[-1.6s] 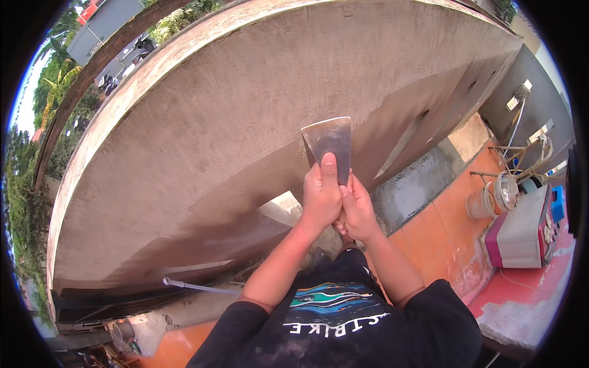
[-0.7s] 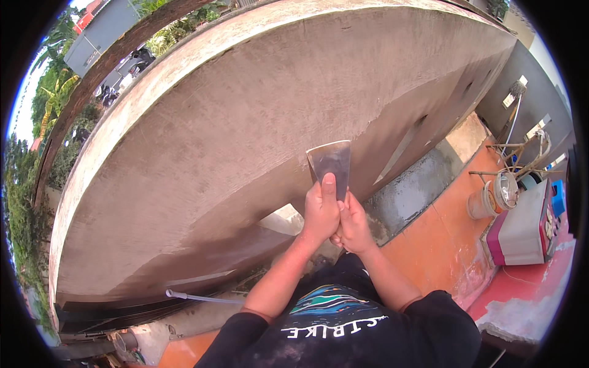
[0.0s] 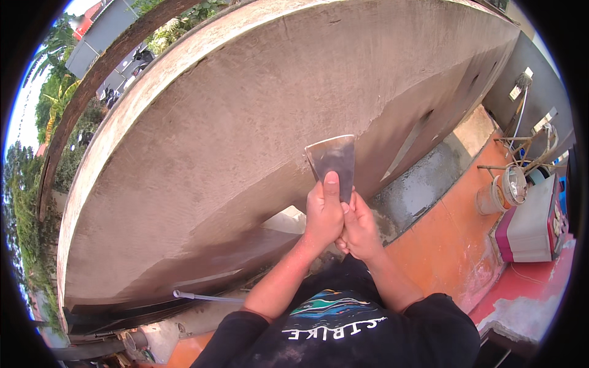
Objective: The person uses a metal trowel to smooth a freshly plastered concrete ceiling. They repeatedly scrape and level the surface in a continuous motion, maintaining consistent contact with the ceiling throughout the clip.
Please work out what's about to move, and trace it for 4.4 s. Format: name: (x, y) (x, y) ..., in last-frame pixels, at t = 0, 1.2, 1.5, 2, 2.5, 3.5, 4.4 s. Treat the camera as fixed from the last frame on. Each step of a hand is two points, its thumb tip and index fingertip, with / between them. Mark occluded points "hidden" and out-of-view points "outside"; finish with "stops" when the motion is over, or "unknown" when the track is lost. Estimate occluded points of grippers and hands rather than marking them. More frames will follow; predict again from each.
metal putty knife scraper: (334, 166) (335, 170) (336, 184) (335, 157) (336, 182) (337, 182) (332, 188)
left hand: (329, 174)/(347, 190) (330, 174)/(349, 191) (332, 183)/(348, 202) (331, 171)/(349, 193) (335, 181)/(350, 200) (330, 181)/(347, 196) (331, 205)/(345, 203)
right hand: (346, 206)/(338, 202) (345, 204)/(337, 199) (343, 212)/(335, 210) (345, 199)/(338, 202) (342, 207)/(336, 210) (348, 202)/(336, 205) (334, 190)/(323, 203)

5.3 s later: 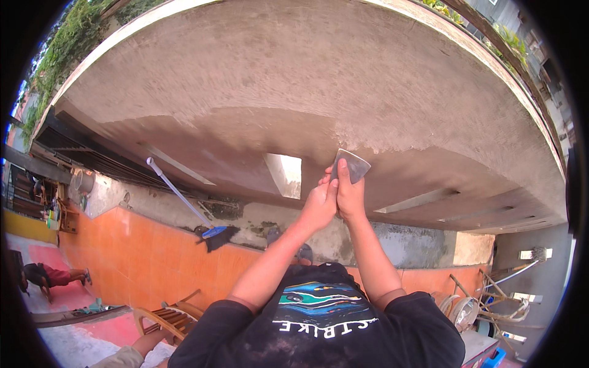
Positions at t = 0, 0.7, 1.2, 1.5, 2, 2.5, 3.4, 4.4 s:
metal putty knife scraper: (349, 170) (351, 169) (352, 165) (351, 168) (358, 149) (348, 171) (361, 147) (351, 160)
left hand: (334, 179)/(340, 190) (337, 182)/(345, 178) (341, 171)/(347, 180) (338, 169)/(346, 168) (340, 170)/(347, 172) (338, 176)/(345, 178) (344, 168)/(350, 174) (338, 176)/(346, 181)
right hand: (344, 161)/(329, 172) (342, 158)/(330, 170) (344, 150)/(334, 162) (345, 147)/(334, 161) (348, 151)/(336, 155) (342, 151)/(333, 162) (353, 147)/(342, 148) (342, 153)/(334, 162)

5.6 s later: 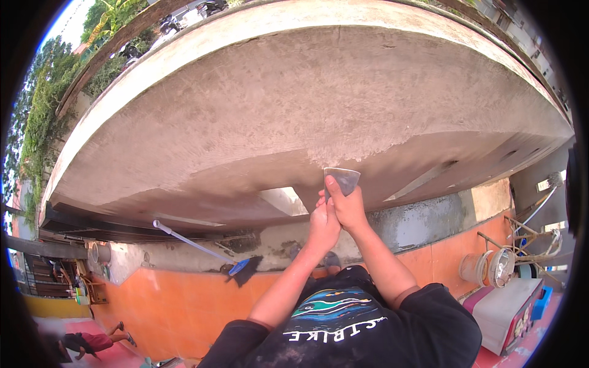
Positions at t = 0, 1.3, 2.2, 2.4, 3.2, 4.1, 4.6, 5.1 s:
metal putty knife scraper: (340, 185) (334, 163) (345, 179) (346, 179) (342, 206) (335, 187) stops
left hand: (331, 198)/(343, 202) (320, 184)/(333, 190) (338, 191)/(346, 191) (338, 197)/(350, 196) (341, 217)/(351, 221) (334, 195)/(337, 205) (339, 187)/(343, 197) (337, 188)/(347, 200)
right hand: (328, 178)/(324, 186) (324, 167)/(317, 168) (332, 169)/(332, 179) (333, 177)/(332, 186) (350, 231)/(339, 224) (331, 220)/(327, 225) (331, 210)/(324, 215) (334, 218)/(330, 223)

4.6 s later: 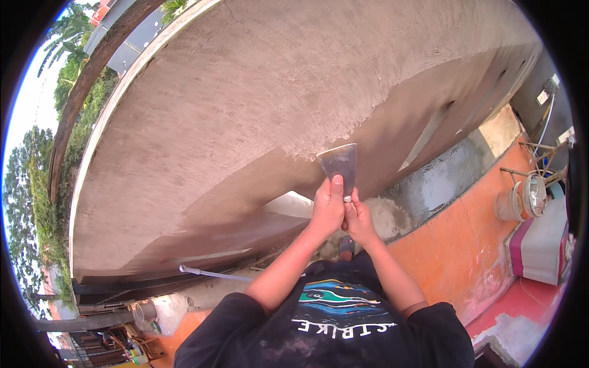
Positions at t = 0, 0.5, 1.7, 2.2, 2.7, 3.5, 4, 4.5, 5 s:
metal putty knife scraper: (341, 169) (339, 173) (344, 176) (338, 140) (343, 171) (333, 141) (337, 174) (340, 177) (337, 140)
left hand: (339, 174)/(349, 182) (337, 175)/(353, 184) (340, 182)/(357, 191) (334, 155)/(356, 167) (341, 171)/(362, 181) (326, 155)/(352, 164) (328, 169)/(356, 185) (331, 179)/(355, 195) (323, 156)/(352, 173)
right hand: (341, 200)/(337, 208) (348, 207)/(345, 214) (351, 217)/(349, 226) (354, 195)/(346, 208) (352, 204)/(347, 217) (348, 193)/(342, 206) (343, 206)/(341, 217) (346, 217)/(343, 229) (345, 198)/(337, 212)

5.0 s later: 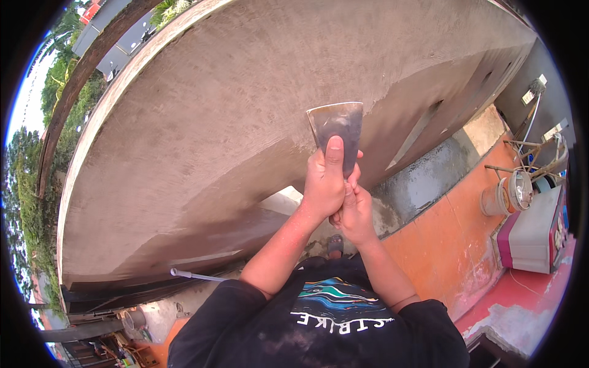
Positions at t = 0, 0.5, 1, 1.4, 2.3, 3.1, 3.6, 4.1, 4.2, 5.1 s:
metal putty knife scraper: (338, 134) (333, 171) (339, 163) (334, 170) (338, 158) (342, 161) (342, 162) (331, 142) (330, 130) (336, 121)
left hand: (327, 147)/(351, 166) (327, 172)/(347, 189) (336, 160)/(351, 179) (330, 170)/(349, 187) (331, 157)/(356, 173) (326, 158)/(359, 172) (330, 166)/(360, 179) (316, 152)/(353, 167) (313, 147)/(351, 164) (321, 142)/(354, 161)
right hand: (345, 190)/(336, 204) (341, 209)/(337, 224) (344, 199)/(335, 214) (343, 204)/(339, 218) (347, 191)/(346, 206) (353, 191)/(349, 204) (357, 197)/(349, 212) (351, 184)/(343, 197) (352, 177)/(343, 190) (353, 181)/(341, 192)

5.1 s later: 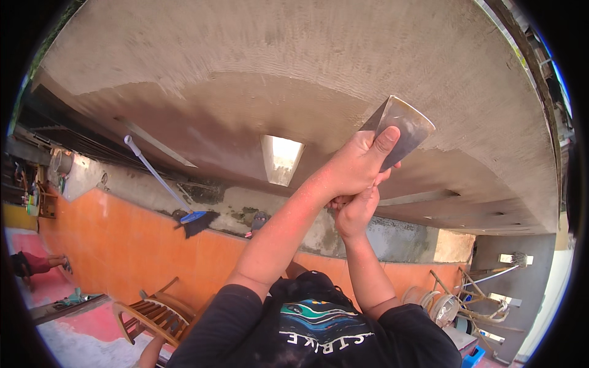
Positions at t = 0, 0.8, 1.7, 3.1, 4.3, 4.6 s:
metal putty knife scraper: (397, 132) (386, 140) (358, 165) (356, 166) (360, 164) (364, 158)
left hand: (382, 135)/(379, 174) (373, 143)/(372, 178) (357, 157)/(357, 189) (352, 162)/(355, 184) (363, 165)/(358, 181) (359, 164)/(354, 180)
right hand: (365, 187)/(344, 188) (361, 192)/(341, 193) (344, 199)/(327, 207) (345, 193)/(330, 206) (345, 181)/(327, 189) (342, 186)/(328, 193)

